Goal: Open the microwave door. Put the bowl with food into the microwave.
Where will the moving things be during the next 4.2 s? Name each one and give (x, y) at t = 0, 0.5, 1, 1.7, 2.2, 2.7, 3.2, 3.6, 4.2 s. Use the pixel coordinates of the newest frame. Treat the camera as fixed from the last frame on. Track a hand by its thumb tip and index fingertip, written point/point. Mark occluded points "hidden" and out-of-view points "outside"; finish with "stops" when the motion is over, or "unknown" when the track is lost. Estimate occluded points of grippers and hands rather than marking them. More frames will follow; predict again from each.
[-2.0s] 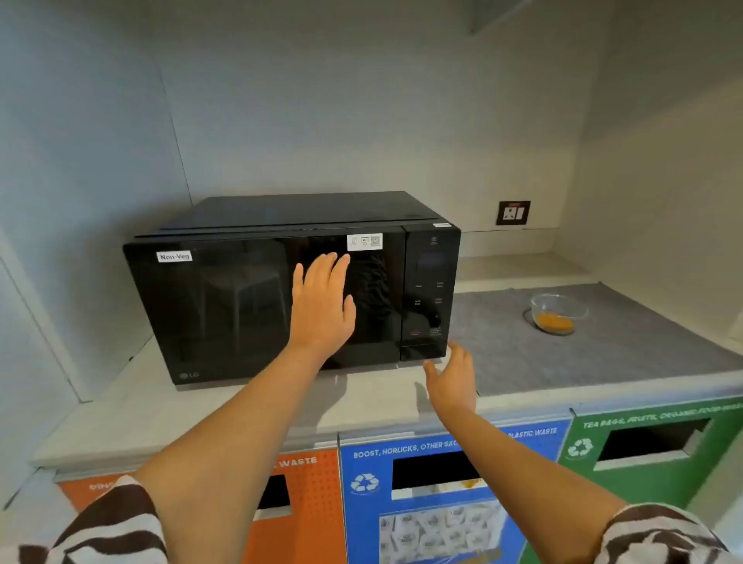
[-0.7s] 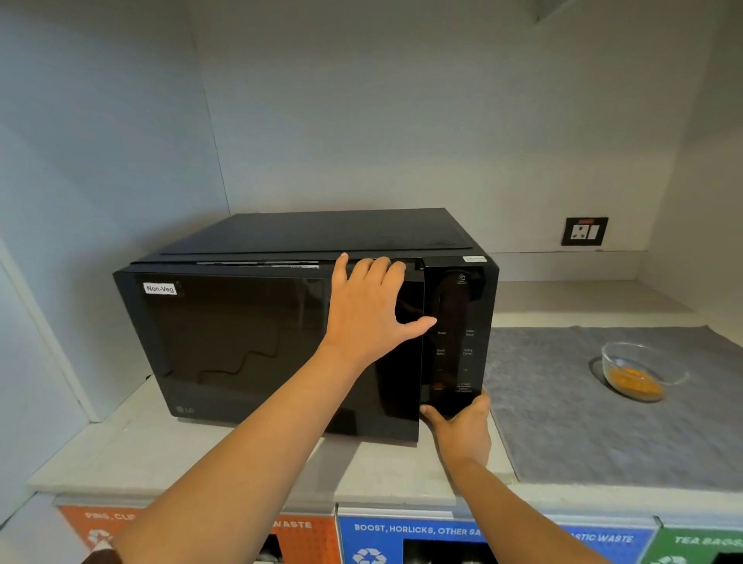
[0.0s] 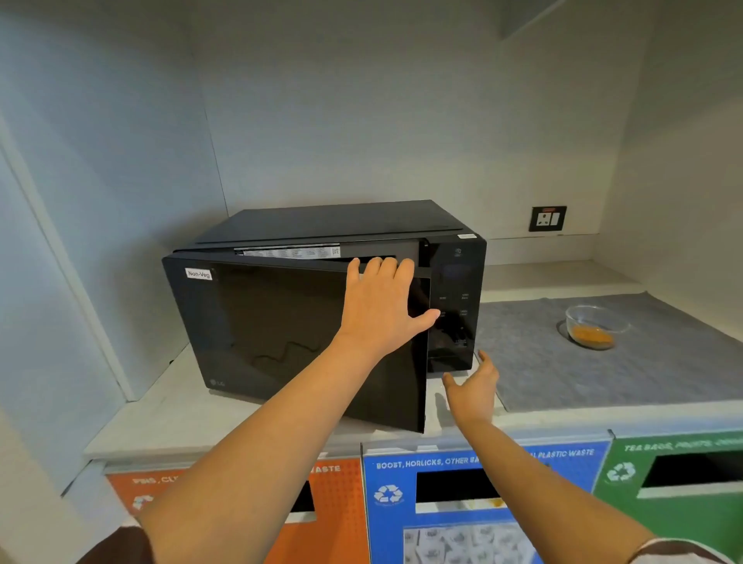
black microwave door: (296, 335) (286, 349) (256, 364) (184, 385) (176, 384) (168, 379) (160, 372) stops
left hand: (440, 302)/(411, 260) (414, 332)/(384, 296) (316, 384)/(278, 367) (47, 505)/outside (24, 510)/outside outside (192, 480)/(168, 414) (402, 442)/(386, 395) (535, 342)/(523, 333)
right hand: (446, 374)/(479, 352) (434, 396)/(464, 368) (428, 464)/(460, 416) (374, 507)/(411, 438) (366, 511)/(402, 437) (378, 508)/(414, 436) (403, 497)/(435, 428) (495, 457)/(521, 402) (588, 357)/(605, 336)

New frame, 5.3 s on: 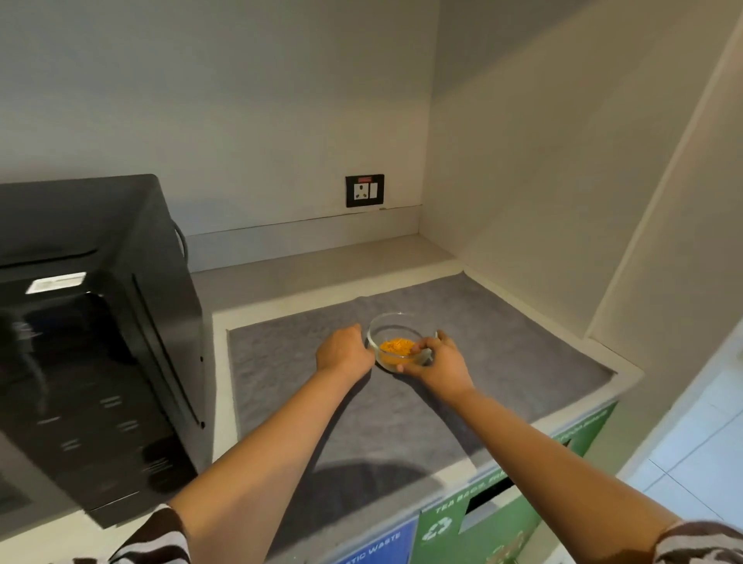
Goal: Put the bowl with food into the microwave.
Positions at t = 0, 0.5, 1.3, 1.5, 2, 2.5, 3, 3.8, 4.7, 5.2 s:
glass bowl with orange food: (401, 342) (398, 342) (347, 434) (322, 472) outside outside outside outside outside outside
left hand: (369, 343)/(359, 334) (362, 340)/(352, 329) (281, 467)/(283, 432) (248, 496)/(254, 467) outside outside outside outside outside outside
right hand: (398, 369)/(413, 354) (392, 367)/(409, 361) (334, 474)/(366, 472) (306, 524)/(342, 514) outside outside outside outside outside outside

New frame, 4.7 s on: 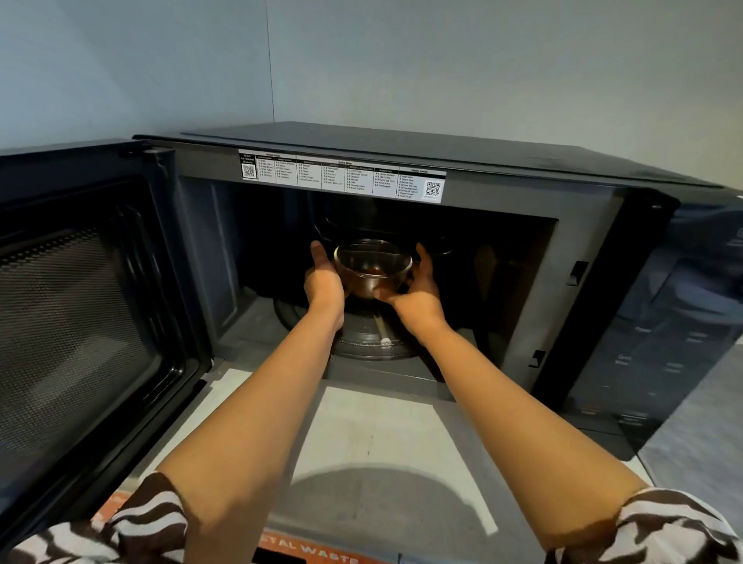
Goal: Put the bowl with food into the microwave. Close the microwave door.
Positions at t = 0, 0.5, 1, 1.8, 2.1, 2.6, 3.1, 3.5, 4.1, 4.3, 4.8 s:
black microwave door: (75, 331) (75, 331) (75, 331) (75, 331) (75, 331) (75, 331) (75, 331) (142, 363) (200, 377) (264, 375) (330, 365)
left hand: (316, 241)/(346, 258) (313, 239)/(339, 261) (315, 238)/(341, 260) (316, 268)/(331, 275) (303, 323)/(321, 319) (300, 481)/(338, 432) unknown
right hand: (371, 293)/(416, 247) (370, 297)/(413, 250) (368, 295)/(408, 252) (374, 312)/(424, 252) (384, 376)/(453, 284) outside/(606, 403) unknown

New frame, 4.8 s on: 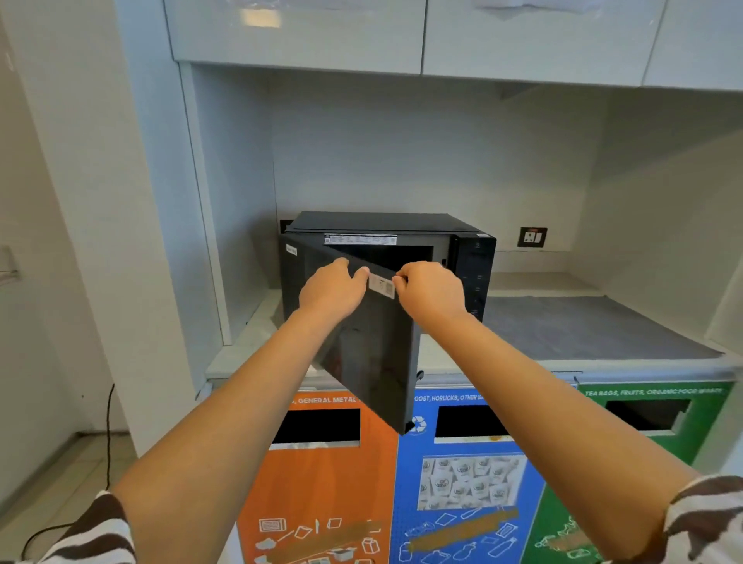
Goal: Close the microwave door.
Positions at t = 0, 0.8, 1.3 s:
black microwave door: (351, 328) (355, 301) (347, 301)
left hand: (363, 264)/(344, 257) (394, 264)/(379, 250) (396, 259)/(383, 244)
right hand: (399, 271)/(399, 275) (447, 253)/(447, 240) (444, 248)/(443, 235)

